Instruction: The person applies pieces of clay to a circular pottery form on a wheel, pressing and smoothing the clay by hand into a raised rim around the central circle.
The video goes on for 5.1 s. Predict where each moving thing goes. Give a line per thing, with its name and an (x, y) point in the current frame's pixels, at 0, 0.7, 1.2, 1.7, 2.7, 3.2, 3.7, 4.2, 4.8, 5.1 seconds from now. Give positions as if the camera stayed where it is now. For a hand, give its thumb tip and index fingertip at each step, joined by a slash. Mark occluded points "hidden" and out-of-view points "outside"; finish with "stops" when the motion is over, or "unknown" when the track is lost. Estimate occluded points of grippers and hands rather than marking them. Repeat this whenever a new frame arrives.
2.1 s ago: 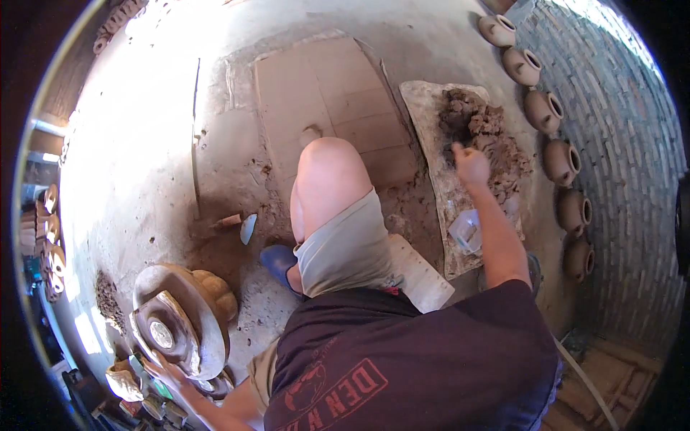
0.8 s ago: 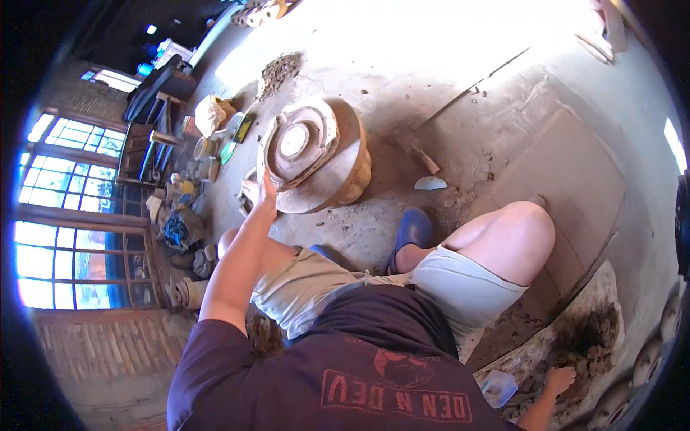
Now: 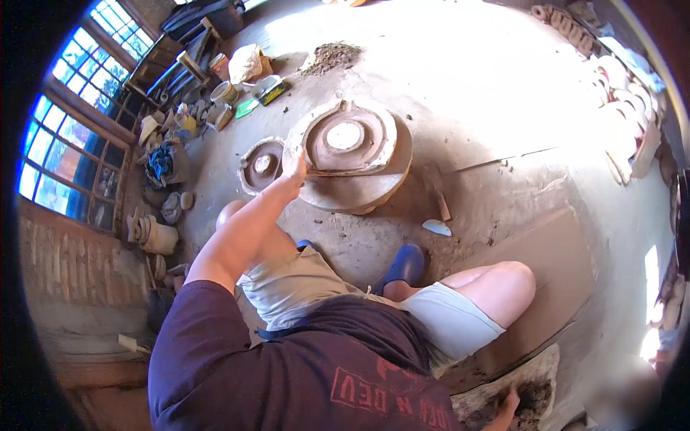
round pottery wheel: (351, 159) (328, 154) (341, 157) stops
larger lump of brown clay: hidden (368, 186) hidden hidden (329, 212) (338, 201) (362, 166) hidden hidden hidden
left hand: (302, 151)/(299, 155) (321, 160)/(326, 167) (324, 169)/(316, 167) (324, 170)/(312, 167) (325, 181)/(341, 202) (332, 184)/(342, 202) (314, 165)/(314, 179) (329, 179)/(323, 189) stops
right hand: (517, 382)/(513, 385) (347, 195)/(353, 172) (365, 190)/(349, 163) (371, 189)/(352, 161) (324, 219)/(332, 205) (340, 207)/(345, 201) (362, 168)/(358, 158) (365, 174)/(351, 156) (392, 180)/(381, 146) (389, 174)/(383, 141)

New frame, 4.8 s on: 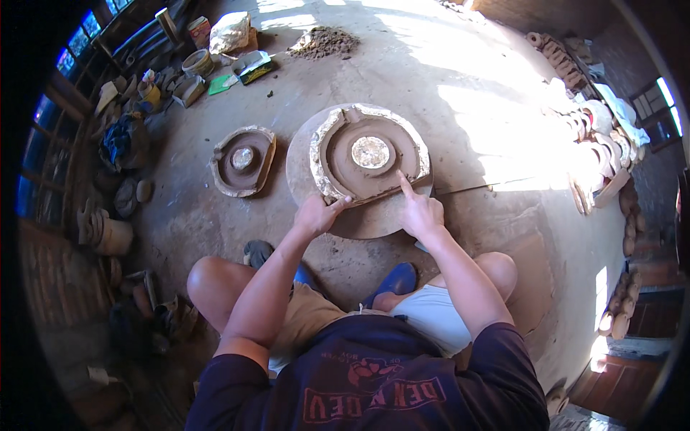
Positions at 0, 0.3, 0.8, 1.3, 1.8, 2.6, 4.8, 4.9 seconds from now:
left hand: (350, 198)/(333, 212) (352, 198)/(334, 211) (356, 200)/(336, 206) (355, 200)/(333, 209) (352, 201)/(333, 209) (351, 200)/(332, 206) (387, 214)/(391, 240) (387, 221)/(389, 238)
right hand: (412, 209)/(405, 170) (412, 203)/(409, 165) (385, 220)/(393, 177) (384, 226)/(373, 186) (383, 216)/(360, 188) (401, 186)/(410, 156) (375, 238)/(393, 231) (378, 239)/(395, 230)

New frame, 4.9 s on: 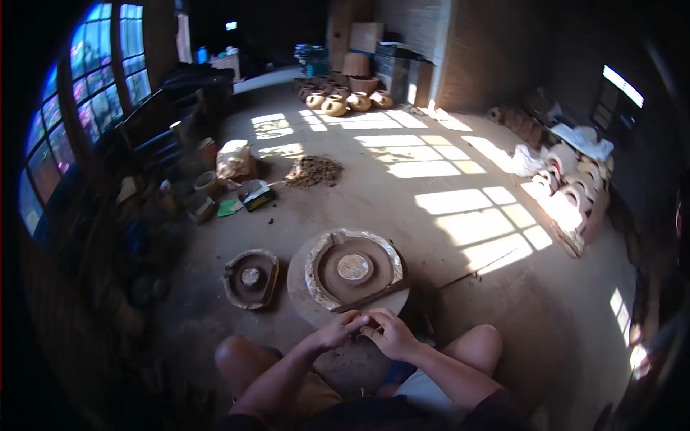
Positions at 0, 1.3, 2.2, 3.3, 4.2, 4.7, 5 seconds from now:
larger lump of brown clay: (367, 324) (437, 282) (361, 324) (377, 316) (349, 325) (343, 320) (351, 302)
left hand: (366, 313)/(373, 329) (301, 298)/(282, 289) (345, 304)/(339, 274) (362, 313)/(357, 282) (347, 312)/(334, 284) (334, 297)/(317, 274) (309, 294)/(296, 285)
right hand: (360, 327)/(373, 319) (458, 269)/(438, 281) (373, 311)/(360, 284) (393, 295)/(371, 284) (364, 305)/(347, 295) (346, 311)/(340, 298) (349, 307)/(349, 293)

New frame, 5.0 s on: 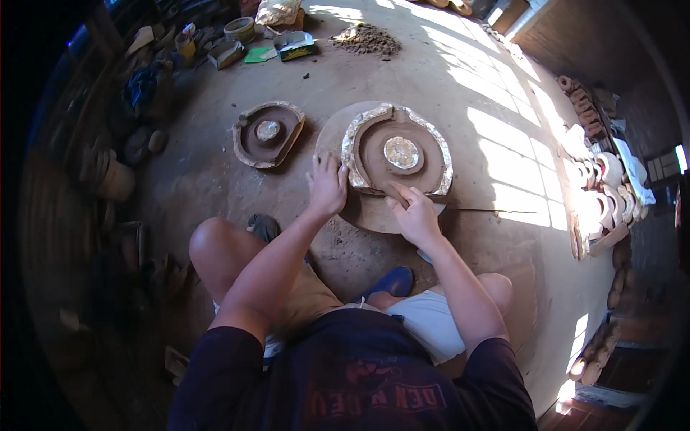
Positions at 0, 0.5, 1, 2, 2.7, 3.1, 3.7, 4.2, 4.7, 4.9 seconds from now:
larger lump of brown clay: (397, 195) (375, 185) (375, 182) (384, 188) (390, 190) (396, 192) (405, 193) (403, 192) hidden hidden
left hand: (347, 167)/(333, 152) (361, 173)/(341, 159) (373, 185)/(342, 157) (375, 189)/(344, 156) (374, 189)/(343, 156) (373, 188)/(343, 155) (375, 189)/(345, 157) (377, 192)/(345, 161) (375, 194)/(352, 179) (380, 199)/(359, 186)
right hand: (394, 200)/(397, 184) (380, 186)/(382, 175) (378, 184)/(377, 177) (392, 193)/(394, 183) (405, 196)/(409, 189) (414, 195)/(420, 192) (441, 188)/(437, 186) (437, 205)/(429, 184) (404, 209)/(417, 185) (390, 212)/(400, 190)

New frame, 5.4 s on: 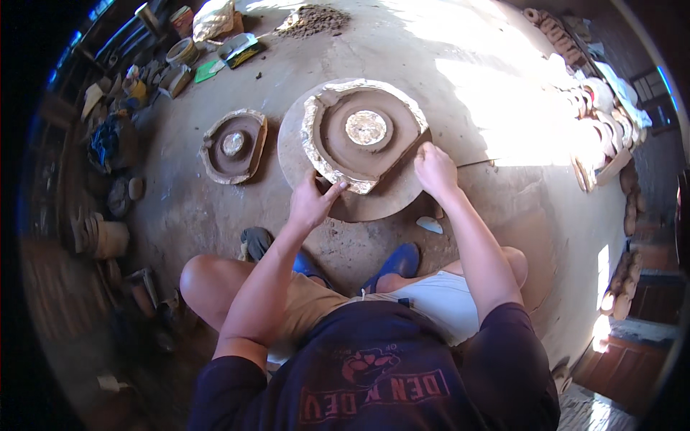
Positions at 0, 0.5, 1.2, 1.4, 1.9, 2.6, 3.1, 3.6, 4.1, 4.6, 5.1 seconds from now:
small lump of brown clay: (322, 185) (327, 189) (357, 228) (370, 238) (382, 222) (374, 220) (320, 184) (312, 184) (312, 178) stops
left hand: (343, 182)/(320, 176) (352, 187)/(327, 176) (347, 192)/(371, 210) (368, 208)/(385, 224) (383, 218)/(387, 230) (376, 212)/(378, 225) (320, 176)/(320, 179) (309, 173)/(315, 178) (338, 176)/(312, 173) (335, 176)/(308, 169) (334, 175)/(308, 167)
right hand: (422, 154)/(423, 153) (397, 174)/(399, 171) (361, 239)/(363, 208) (369, 249)/(372, 230) (375, 239)/(378, 209) (379, 232)/(380, 216) (387, 184)/(385, 173) (352, 180)/(347, 172) (355, 180)/(356, 175) (364, 179)/(366, 171) (378, 175)/(379, 168)

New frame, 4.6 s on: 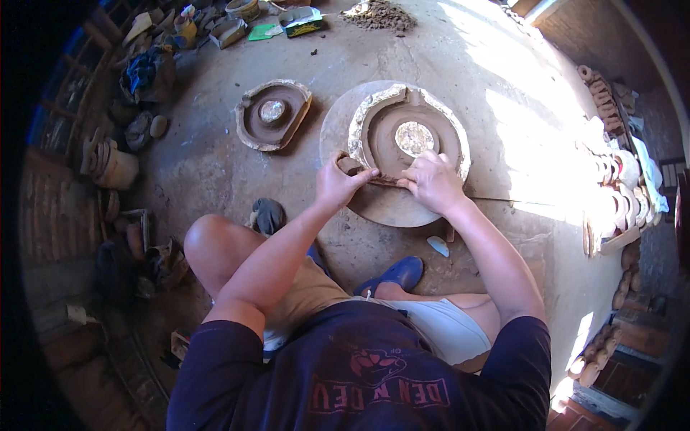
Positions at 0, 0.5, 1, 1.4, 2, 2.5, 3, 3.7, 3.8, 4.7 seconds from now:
small lump of brown clay: (348, 165) (348, 164) (350, 165) (359, 177) (355, 172) (358, 178) (346, 161) (341, 155) (337, 155) (356, 173)
left hand: (374, 173)/(347, 158) (373, 172)/(348, 156) (376, 174)/(351, 159) (383, 179)/(365, 162) (380, 178)/(362, 168) (382, 182)/(362, 171) (368, 169)/(352, 160) (363, 161)/(349, 159) (362, 160)/(348, 158) (378, 177)/(367, 166)
right hand: (403, 185)/(407, 177) (417, 185)/(420, 179) (433, 187)/(437, 179) (425, 200)/(430, 175) (454, 182)/(459, 179) (410, 207)/(416, 202) (420, 186)/(419, 184) (411, 184)/(418, 184) (419, 185)/(427, 186) (412, 197)/(410, 174)

